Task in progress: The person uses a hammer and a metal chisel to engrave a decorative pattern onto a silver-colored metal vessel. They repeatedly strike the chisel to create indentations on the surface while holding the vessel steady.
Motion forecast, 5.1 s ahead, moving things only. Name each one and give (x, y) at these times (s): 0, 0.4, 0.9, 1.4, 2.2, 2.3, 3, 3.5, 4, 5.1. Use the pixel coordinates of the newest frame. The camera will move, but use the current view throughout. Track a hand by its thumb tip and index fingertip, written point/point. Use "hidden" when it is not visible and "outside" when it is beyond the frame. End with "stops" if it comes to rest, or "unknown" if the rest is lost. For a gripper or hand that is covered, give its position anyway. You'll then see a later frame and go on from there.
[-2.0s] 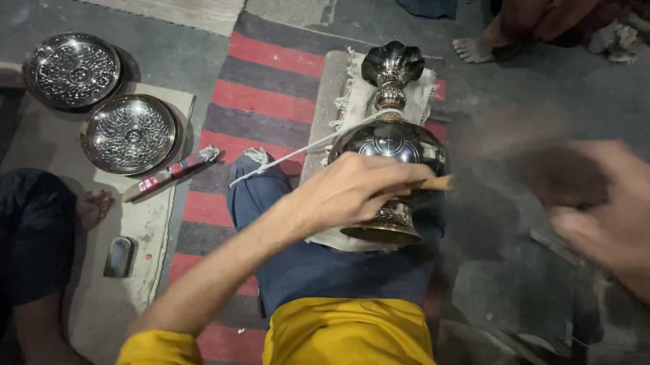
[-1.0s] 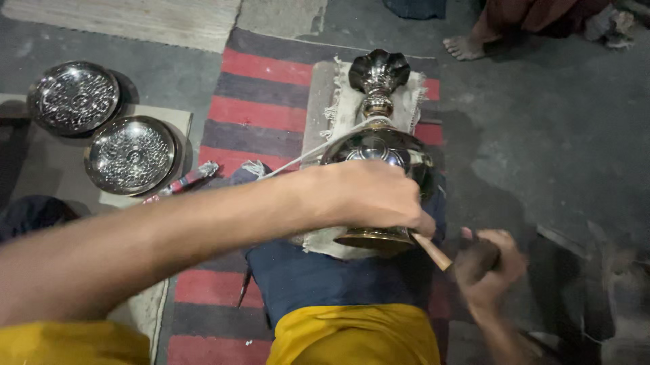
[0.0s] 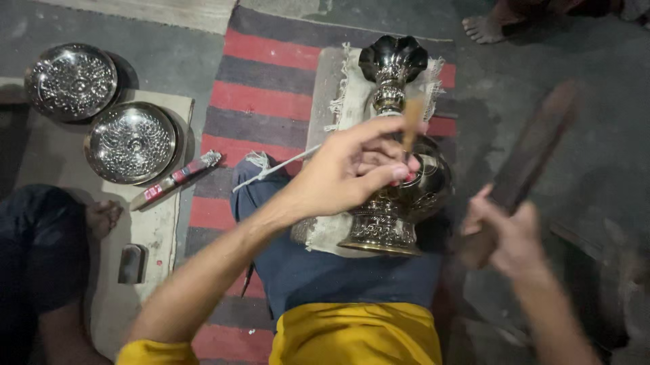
wooden-handled metal chisel: (408, 140) (446, 172) (438, 165) (405, 160) (447, 174) (454, 184) (457, 241) (506, 216) (447, 175) (377, 175)
dark wooden mallet stick: (523, 170) (606, 141) (611, 126) (493, 113) (607, 110) (536, 164) (572, 308) (594, 217) (637, 157) (458, 116)
left hand: (402, 172)/(414, 117) (416, 190)/(459, 159) (411, 187)/(439, 155) (403, 184)/(402, 156) (420, 191)/(442, 161) (425, 196)/(450, 175) (414, 213)/(472, 235) (446, 202)/(501, 202) (419, 192)/(450, 161) (398, 185)/(390, 159)
right hand: (474, 196)/(480, 197) (533, 201)/(544, 187) (549, 166)/(569, 142) (567, 145)/(559, 111) (546, 176)/(573, 159) (552, 199)/(582, 180) (508, 247)/(532, 258) (502, 225)/(512, 228) (583, 182)/(600, 183) (568, 127)/(551, 98)

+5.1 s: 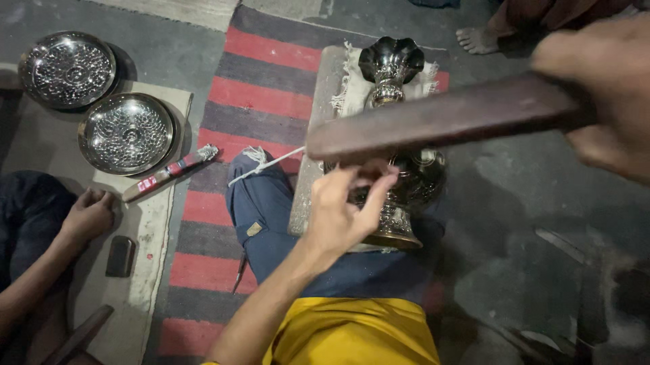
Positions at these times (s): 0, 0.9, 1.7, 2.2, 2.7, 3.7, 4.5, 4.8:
wooden-handled metal chisel: (374, 170) (424, 166) (447, 213) (420, 158) (417, 175) (377, 176) (389, 173) (434, 179)
dark wooden mallet stick: (452, 118) (483, 132) (505, 230) (583, 174) (482, 153) (428, 129) (458, 141) (589, 150)
left hand: (394, 180)/(387, 155) (410, 187)/(414, 169) (413, 201)/(445, 204) (402, 183)/(424, 148) (404, 186)/(426, 155) (384, 183)/(387, 156) (394, 181)/(403, 155) (399, 194)/(432, 166)
right hand: (554, 130)/(539, 102) (562, 168)/(552, 133) (500, 230)/(517, 219) (512, 203)/(519, 198) (552, 189)/(555, 159) (521, 158)/(516, 112) (552, 166)/(545, 135) (540, 180)/(554, 161)

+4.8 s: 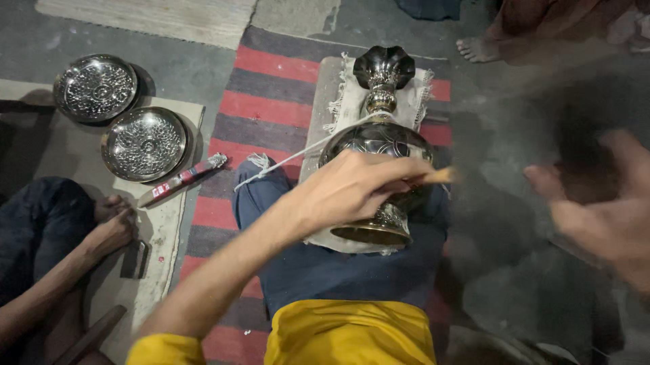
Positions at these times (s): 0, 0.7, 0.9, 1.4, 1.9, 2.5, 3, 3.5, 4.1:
wooden-handled metal chisel: (429, 177) (444, 226) (441, 234) (414, 162) (425, 175) (381, 182) (380, 179) (407, 188) (441, 199)
dark wooden mallet stick: (587, 147) (568, 286) (563, 298) (573, 191) (615, 150) (440, 138) (430, 137) (444, 155) (497, 209)
left hand: (395, 193)/(426, 164) (405, 210)/(446, 220) (412, 218)/(448, 231) (402, 184)/(426, 147) (395, 189)/(421, 166) (382, 191)/(386, 177) (389, 186)/(395, 166) (394, 188)/(404, 170) (405, 195)/(448, 189)
right hand: (539, 179)/(552, 159) (498, 243)/(511, 251) (488, 239)/(504, 248) (501, 216)/(514, 214) (542, 178)/(562, 158) (526, 163)/(525, 127) (530, 165)/(516, 117) (543, 177)/(530, 137) (493, 217)/(513, 204)

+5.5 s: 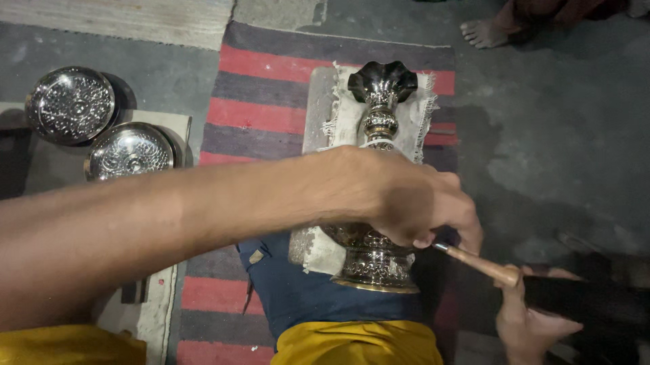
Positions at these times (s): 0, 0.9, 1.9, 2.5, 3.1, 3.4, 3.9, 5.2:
wooden-handled metal chisel: (467, 259) (496, 253) (419, 197) (466, 248) (502, 248) (377, 180) (364, 209) (392, 205)
dark wooden mallet stick: (589, 302) (582, 253) (526, 144) (589, 273) (593, 239) (590, 186) (412, 120) (427, 135)
left hand: (425, 250)/(476, 258) (442, 234)/(503, 238) (410, 218)/(416, 190) (420, 241)/(469, 240) (442, 228)/(495, 228) (390, 214)/(387, 177) (383, 216)/(359, 199) (395, 221)/(390, 204)
right hand: (506, 262)/(524, 273) (505, 254)/(514, 258) (580, 196)/(568, 160) (516, 227)/(528, 237) (497, 232)/(527, 230) (541, 202)/(552, 182) (548, 166)/(526, 103) (522, 192)/(511, 144)

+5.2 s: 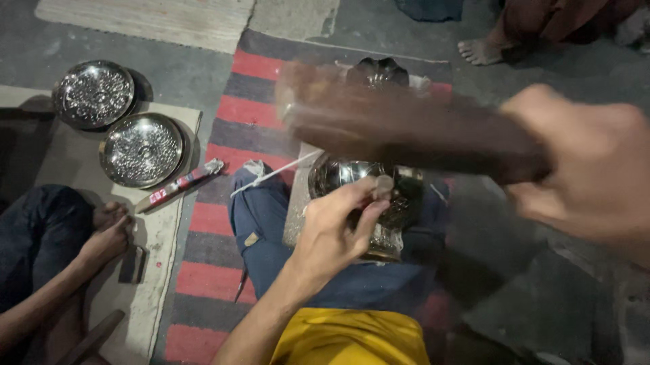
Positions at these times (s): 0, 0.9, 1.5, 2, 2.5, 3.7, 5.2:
wooden-handled metal chisel: (382, 190) (377, 194) (279, 135) (291, 149) (354, 162) (354, 178) (363, 184)
dark wooden mallet stick: (416, 127) (459, 144) (485, 168) hidden hidden (379, 97) (363, 131)
engraved metal vase: (368, 170) (368, 170) (367, 170) (362, 153) stops
left hand: (384, 205)/(379, 189) (372, 205)/(372, 194) (296, 134)/(271, 121) (313, 160)/(288, 134) (363, 190)/(356, 140) (373, 194)/(359, 174) (375, 202)/(367, 180)
right hand: (502, 181)/(490, 135) (546, 175)/(546, 138) (442, 210)/(441, 205) (504, 256)/(510, 243) (507, 252)/(523, 235) (494, 119)/(466, 90) (489, 142)/(461, 105)

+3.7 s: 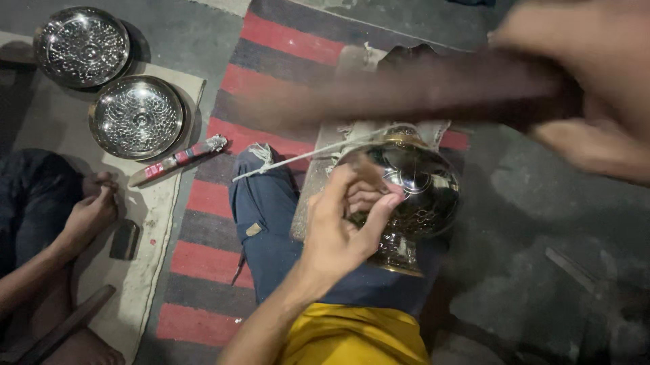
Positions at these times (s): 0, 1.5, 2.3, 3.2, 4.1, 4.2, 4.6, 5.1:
wooden-handled metal chisel: (374, 177) (382, 184) (415, 162) (467, 206) (455, 211) (457, 207) (458, 207) (455, 211)
dark wooden mallet stick: (411, 91) (391, 128) (631, 75) (549, 194) (629, 219) (641, 210) (636, 207) (519, 196)
left hand: (393, 197)/(380, 174) (393, 204)/(388, 181) (409, 193)/(417, 149) (423, 214)/(459, 195) (418, 220)/(459, 199) (423, 217)/(463, 195) (427, 218)/(462, 195) (423, 218)/(455, 200)
right hand: (536, 132)/(511, 96) (528, 158)/(505, 114) (563, 148)/(574, 119) (557, 227)/(584, 205) (562, 223)/(573, 233) (580, 221)/(583, 231) (573, 224)/(578, 220) (559, 232)/(574, 220)

